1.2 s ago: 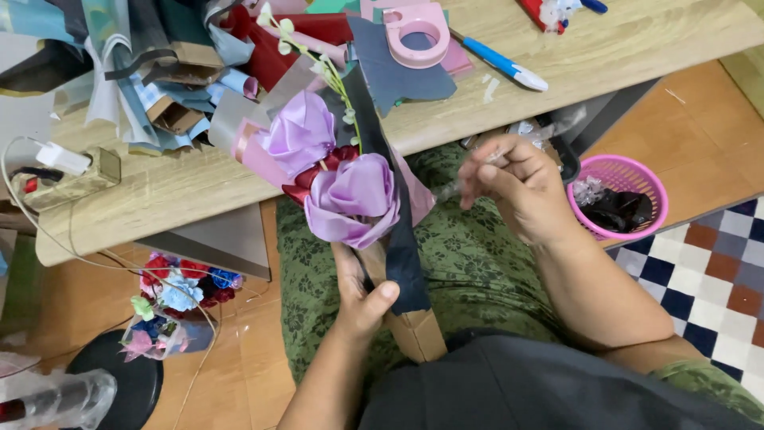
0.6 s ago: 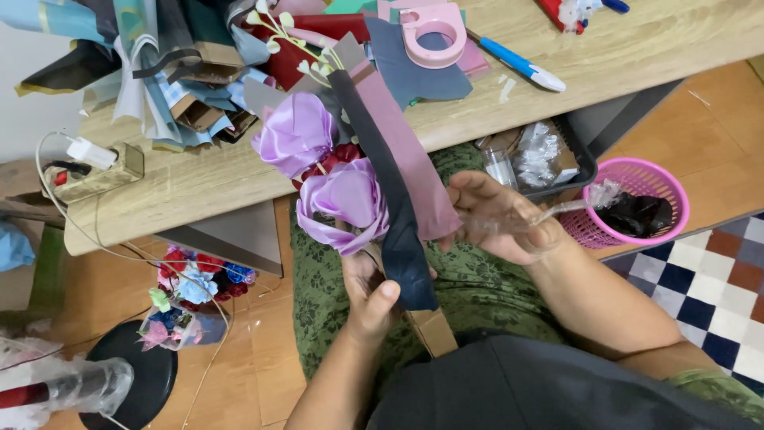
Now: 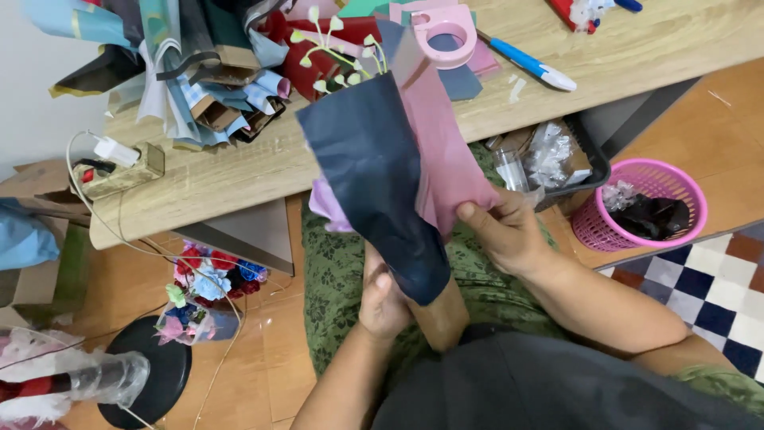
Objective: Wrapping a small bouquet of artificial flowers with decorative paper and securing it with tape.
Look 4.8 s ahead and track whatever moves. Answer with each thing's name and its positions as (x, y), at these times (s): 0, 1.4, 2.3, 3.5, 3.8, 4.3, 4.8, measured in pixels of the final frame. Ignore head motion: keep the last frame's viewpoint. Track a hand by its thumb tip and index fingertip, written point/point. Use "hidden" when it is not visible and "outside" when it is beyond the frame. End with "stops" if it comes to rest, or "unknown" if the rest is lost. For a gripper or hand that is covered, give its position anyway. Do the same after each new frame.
purple and red flower bouquet in dark wrap: (380, 191) (299, 114) (326, 143) stops
pink wrapping paper sheet: (439, 149) (554, 74) (473, 144) (450, 205) (424, 234) (425, 254) (436, 275)
clear tape strip: (529, 198) (637, 134) (566, 138) (495, 179) (482, 162) (496, 199) (511, 215)
left hand: (381, 275)/(381, 212) (288, 184)/(268, 150) (378, 182)/(378, 157) (451, 223)/(452, 196) (390, 223)/(404, 214) (386, 214)/(406, 226) (415, 229)/(438, 230)
right hand: (459, 208)/(452, 203) (589, 118)/(571, 109) (542, 145)/(513, 145) (485, 206)/(490, 203) (543, 167)/(555, 158) (526, 169)/(544, 142) (510, 196)/(516, 195)

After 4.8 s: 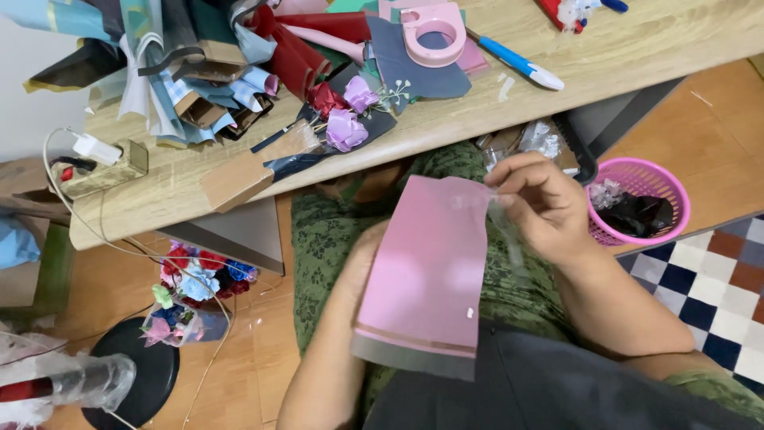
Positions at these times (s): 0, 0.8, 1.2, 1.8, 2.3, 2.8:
pink wrapping paper sheet: (425, 272) (382, 212) (382, 233) (396, 222) (393, 232) (361, 236)
clear tape strip: (499, 213) (470, 201) (452, 224) (455, 213) (465, 204) (557, 116)
left hand: (404, 226)/(428, 228) (410, 264)/(445, 224) (409, 231)/(444, 238) (412, 225)/(442, 243) (416, 231)/(442, 254) (372, 237)/(392, 250)
right hand: (499, 193)/(505, 193) (471, 198)/(479, 194) (458, 218)/(458, 220) (463, 203)/(464, 202) (471, 194)/(475, 195) (573, 108)/(577, 122)

